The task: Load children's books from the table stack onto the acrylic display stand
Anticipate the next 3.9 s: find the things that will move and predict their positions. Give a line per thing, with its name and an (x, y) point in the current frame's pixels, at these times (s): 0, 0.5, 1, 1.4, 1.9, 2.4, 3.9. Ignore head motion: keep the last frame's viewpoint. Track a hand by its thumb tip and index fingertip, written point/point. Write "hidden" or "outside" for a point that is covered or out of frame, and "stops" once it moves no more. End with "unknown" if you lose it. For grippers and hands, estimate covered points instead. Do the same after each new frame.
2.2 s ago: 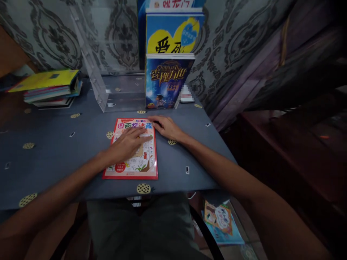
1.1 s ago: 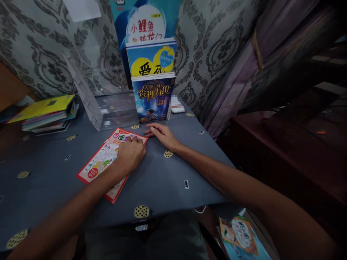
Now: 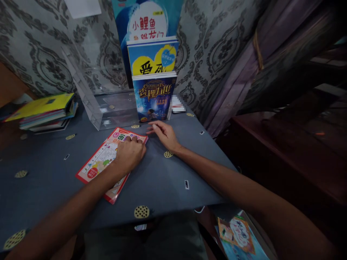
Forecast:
red-bordered children's picture book: (113, 162) (112, 162) (115, 166) (116, 161) (114, 155) (112, 153) (112, 154)
left hand: (143, 143)/(138, 145) (143, 146)/(138, 146) (132, 153)/(132, 148) (126, 146)/(127, 144) (123, 140)/(126, 138) (128, 188)/(132, 166) (123, 181)/(128, 173)
right hand: (151, 125)/(146, 125) (145, 137)/(141, 134) (134, 148)/(128, 140) (129, 139)/(127, 137) (129, 135)/(128, 134) (130, 134)/(128, 134) (132, 177)/(128, 178)

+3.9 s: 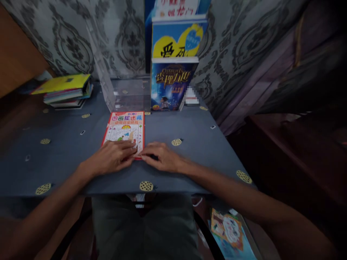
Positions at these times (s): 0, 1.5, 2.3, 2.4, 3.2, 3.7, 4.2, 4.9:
red-bordered children's picture book: (125, 134) (126, 137) (124, 137) (125, 137) (123, 138) (122, 135) (119, 126) (125, 112)
left hand: (133, 158)/(138, 153) (114, 126)/(116, 120) (114, 126)/(117, 120) (114, 126)/(117, 120) (113, 127)/(117, 121) (111, 122)/(112, 120) (98, 106)/(105, 106) (101, 107)/(107, 106)
right hand: (142, 156)/(137, 157) (131, 128)/(139, 116) (125, 149)/(131, 130) (126, 143)/(131, 126) (125, 149)/(132, 131) (126, 144)/(136, 125) (138, 118)/(135, 109) (146, 115)/(141, 111)

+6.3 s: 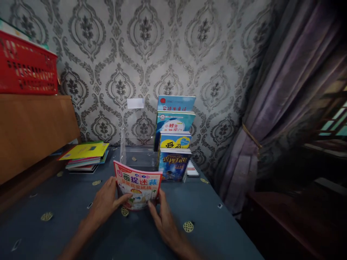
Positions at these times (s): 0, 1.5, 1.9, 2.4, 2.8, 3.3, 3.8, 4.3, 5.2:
red-bordered children's picture book: (138, 187) (137, 100) (136, 105) (137, 109) (141, 116) stops
left hand: (129, 192)/(123, 186) (122, 103)/(122, 106) (122, 108)/(123, 110) (123, 109)/(124, 115) (126, 111)/(125, 120) (125, 115)/(125, 120) (125, 114)/(125, 121) (126, 113)/(129, 121) (125, 116)/(124, 120)
right hand: (151, 201)/(153, 186) (149, 112)/(146, 107) (148, 113)/(145, 111) (145, 112)/(146, 112) (148, 107)/(150, 95) (148, 101)/(146, 97) (150, 104)/(145, 100) (150, 102)/(146, 99) (151, 103)/(146, 102)

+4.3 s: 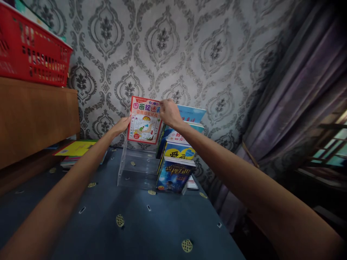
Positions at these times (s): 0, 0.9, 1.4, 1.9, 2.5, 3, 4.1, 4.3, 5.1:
thin yellow book with red edge: (77, 149) (77, 149) (77, 149) (77, 149) (77, 149) (77, 149) (77, 149) (77, 149) (84, 152)
left hand: (134, 115)/(135, 123) (133, 119)/(131, 122) (133, 124)/(135, 120) (134, 122)/(135, 119) (135, 122)/(135, 119) (135, 122)/(134, 119) (97, 161)/(93, 154) (94, 161)/(90, 153) (95, 162)/(95, 158)
right hand: (162, 108)/(157, 105) (162, 109)/(157, 107) (163, 108)/(157, 108) (162, 108)/(158, 109) (159, 111)/(156, 113) (158, 115)/(154, 117) (116, 232)/(110, 228) stops

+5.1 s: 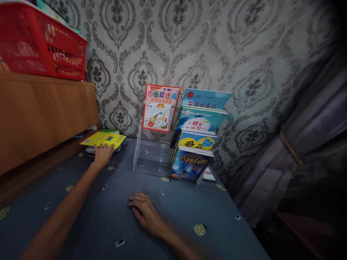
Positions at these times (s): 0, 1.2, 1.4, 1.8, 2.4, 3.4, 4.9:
thin yellow book with red edge: (104, 139) (109, 194) (121, 206) (120, 203) (152, 218) (211, 244) (204, 238)
left hand: (114, 149)/(113, 146) (105, 206)/(111, 198) (120, 224)/(127, 213) (99, 196)/(96, 187) (116, 203)/(112, 193) (159, 212)/(157, 202) (162, 207)/(164, 197)
right hand: (134, 209)/(127, 205) (136, 199)/(132, 194) (142, 193)/(137, 188) (143, 195)/(138, 188) (154, 202)/(150, 192) (196, 210)/(190, 201) (189, 207)/(185, 196)

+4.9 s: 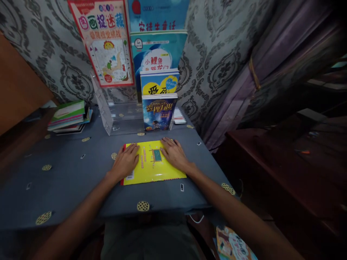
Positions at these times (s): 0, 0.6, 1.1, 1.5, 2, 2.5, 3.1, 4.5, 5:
thin yellow book with red edge: (151, 162) (152, 161) (151, 160) (152, 159) (151, 161) (151, 161) (151, 161) (153, 174) (155, 167)
left hand: (137, 154)/(140, 147) (140, 154)/(143, 148) (167, 157)/(176, 154) (169, 178)/(188, 180) (144, 150)/(148, 146) (117, 167)/(125, 161) (124, 188)/(128, 180) (135, 194)/(152, 185) (137, 177)/(145, 176)
right hand: (161, 148)/(159, 141) (166, 141)/(161, 138) (170, 136)/(164, 132) (169, 137)/(164, 135) (167, 143)/(163, 138) (166, 144)/(162, 141) (165, 146)/(161, 142) (164, 147)/(171, 155) (164, 146)/(165, 151)

